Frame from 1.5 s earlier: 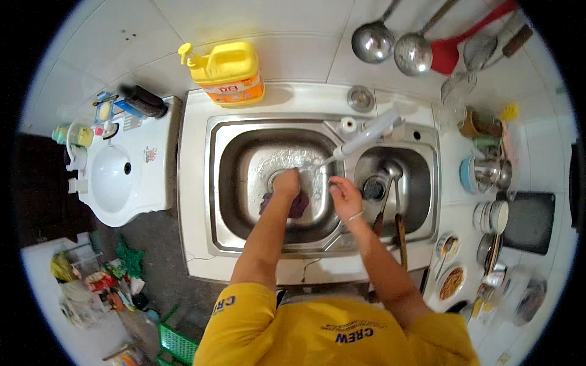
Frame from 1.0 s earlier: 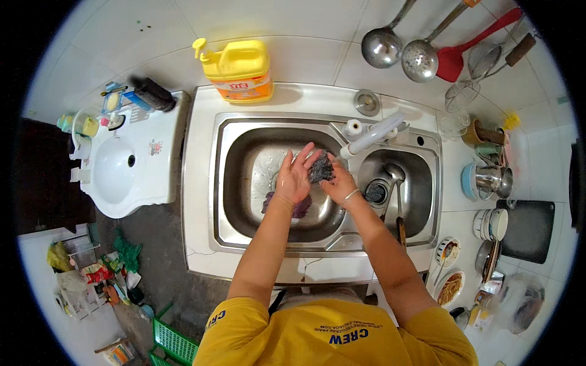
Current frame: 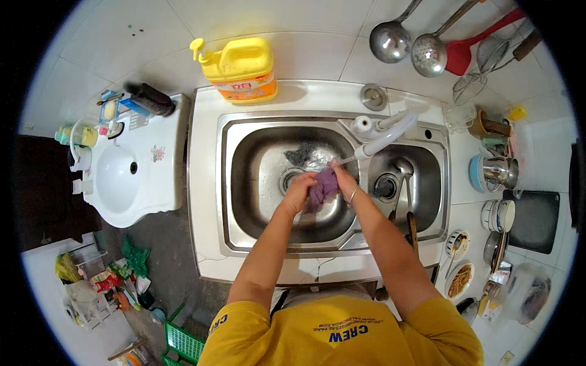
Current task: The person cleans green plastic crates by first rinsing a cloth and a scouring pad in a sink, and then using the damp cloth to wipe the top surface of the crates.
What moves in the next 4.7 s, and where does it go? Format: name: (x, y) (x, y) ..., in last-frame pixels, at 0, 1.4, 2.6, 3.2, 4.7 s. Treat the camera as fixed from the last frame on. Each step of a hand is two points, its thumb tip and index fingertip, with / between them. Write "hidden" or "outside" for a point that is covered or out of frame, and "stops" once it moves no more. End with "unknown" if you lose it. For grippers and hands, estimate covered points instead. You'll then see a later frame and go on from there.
purple cloth: (321, 187) (319, 173) (305, 178) (322, 170) (317, 163)
left hand: (314, 181)/(320, 177) (309, 160)/(319, 160) (297, 163)/(309, 166) (308, 159)/(317, 158) (300, 161)/(309, 165)
right hand: (332, 161)/(327, 164) (324, 179)/(329, 167) (305, 173)/(311, 166) (334, 149)/(332, 154) (314, 167)/(315, 163)

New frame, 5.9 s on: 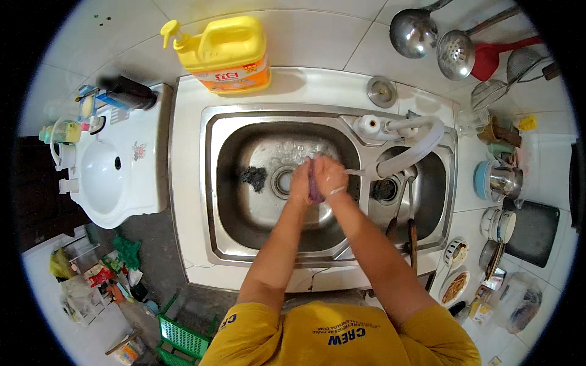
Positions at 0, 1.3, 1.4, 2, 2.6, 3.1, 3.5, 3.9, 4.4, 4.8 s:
purple cloth: (314, 182) (307, 162) (312, 178) (316, 181) (307, 173) (318, 183) (310, 164) (306, 167) (310, 167) (314, 168)
left hand: (305, 160)/(314, 162) (298, 156)/(306, 158) (300, 159)/(310, 162) (299, 159)/(313, 162) (293, 162)/(304, 166) (307, 163)/(320, 165) (290, 160)/(301, 155) (281, 171)/(288, 165) (305, 160)/(317, 158) (312, 176)/(299, 153)
right hand: (309, 166)/(314, 167) (299, 168)/(306, 173) (316, 154)/(321, 159) (309, 164)/(316, 167) (315, 162)/(319, 159) (314, 160)/(321, 168) (335, 143)/(333, 147) (329, 157)/(323, 158) (303, 180)/(311, 182) (332, 148)/(335, 154)

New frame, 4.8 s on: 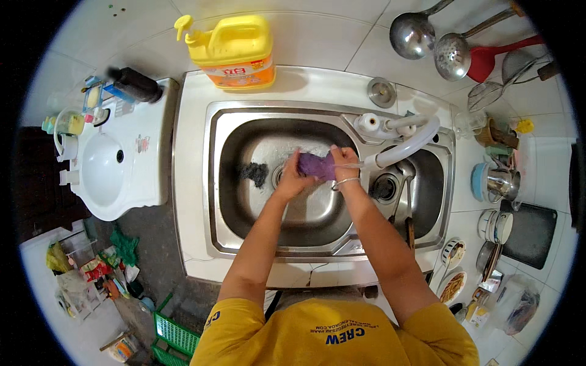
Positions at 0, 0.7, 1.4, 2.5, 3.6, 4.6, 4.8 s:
purple cloth: (317, 166) (309, 165) (309, 166) (308, 183) (315, 165) (298, 173) (300, 167)
left hand: (314, 174)/(303, 150) (296, 162)/(297, 157) (294, 157)/(303, 154) (301, 164)/(313, 165) (301, 157)/(313, 160) (287, 157)/(293, 158) (294, 158)/(302, 165)
right hand: (335, 147)/(338, 154) (341, 147)/(331, 149) (323, 159)/(330, 149) (304, 164)/(311, 169) (313, 174)/(313, 163) (307, 172)/(305, 172) (299, 171)/(305, 178)

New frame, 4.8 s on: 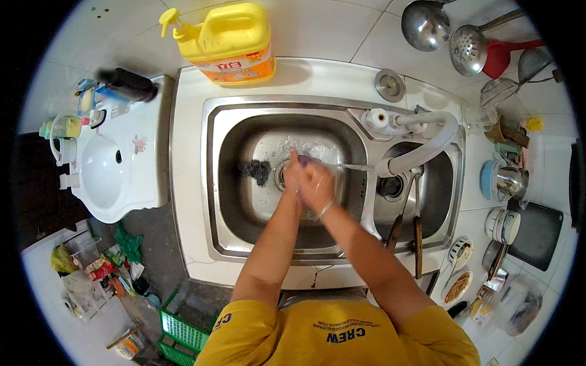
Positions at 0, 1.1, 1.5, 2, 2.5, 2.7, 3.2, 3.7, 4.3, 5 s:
purple cloth: (303, 164) (303, 170) (305, 173) (312, 176) (321, 182) (302, 167) (320, 173) (340, 155) (327, 165) (301, 166)
left hand: (296, 154)/(305, 160) (292, 155)/(299, 151) (299, 155)/(313, 159) (297, 160)/(298, 149) (307, 162)/(318, 165) (293, 158)/(304, 165) (309, 175)/(315, 156) (281, 168)/(283, 155) (297, 160)/(299, 156) (272, 147)/(278, 146)
right hand: (302, 169)/(308, 176) (290, 185)/(295, 173) (303, 166)/(308, 169) (318, 162)/(318, 151) (313, 155)/(319, 161) (298, 173)/(305, 175) (325, 165)/(326, 162) (348, 146)/(356, 133) (342, 157)/(344, 145) (325, 164)/(330, 150)

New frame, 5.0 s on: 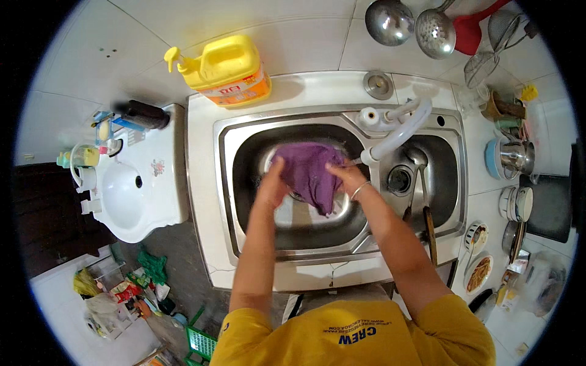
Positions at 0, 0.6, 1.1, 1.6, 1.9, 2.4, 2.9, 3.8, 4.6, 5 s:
purple cloth: (309, 172) (311, 176) (324, 177) (333, 187) (325, 185) (313, 173) (316, 157) (321, 178) (331, 179) (324, 176)
left hand: (280, 158)/(286, 156) (305, 167)/(315, 166) (302, 165)/(313, 164) (315, 165)/(330, 166) (309, 163)/(322, 166) (308, 165)/(320, 164) (295, 148)/(304, 144) (313, 175)/(321, 174) (314, 161)/(325, 160) (306, 168)/(318, 170)
right hand: (331, 168)/(334, 154) (311, 187)/(318, 185) (331, 161)/(325, 159) (325, 161)/(333, 165) (327, 159)/(334, 161) (315, 177)/(322, 181) (334, 170)/(338, 170) (326, 174)/(327, 164) (328, 148)/(333, 153) (321, 175)/(325, 168)

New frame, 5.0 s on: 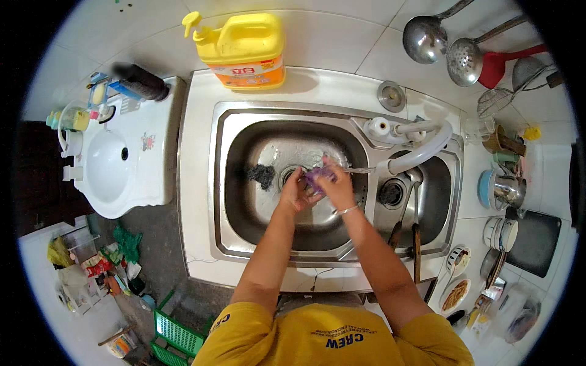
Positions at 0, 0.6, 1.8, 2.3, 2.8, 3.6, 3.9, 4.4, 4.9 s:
purple cloth: (318, 178) (306, 168) (310, 164) (322, 177) (312, 176) (302, 189) (324, 183) (317, 171) (319, 185)
left hand: (300, 167)/(311, 171) (295, 160)/(308, 164) (297, 163)/(312, 161) (313, 175)/(319, 169) (303, 162)/(316, 162) (295, 165)/(305, 162) (317, 159)/(328, 164) (309, 169)/(311, 174) (311, 181)/(320, 172)
right hand: (317, 177)/(320, 170) (305, 183)/(308, 181) (299, 173)/(309, 176) (330, 159)/(326, 160) (296, 198)/(303, 193) (310, 182)/(306, 180) (325, 151)/(329, 161) (325, 153)/(329, 156) (329, 167)/(328, 160)

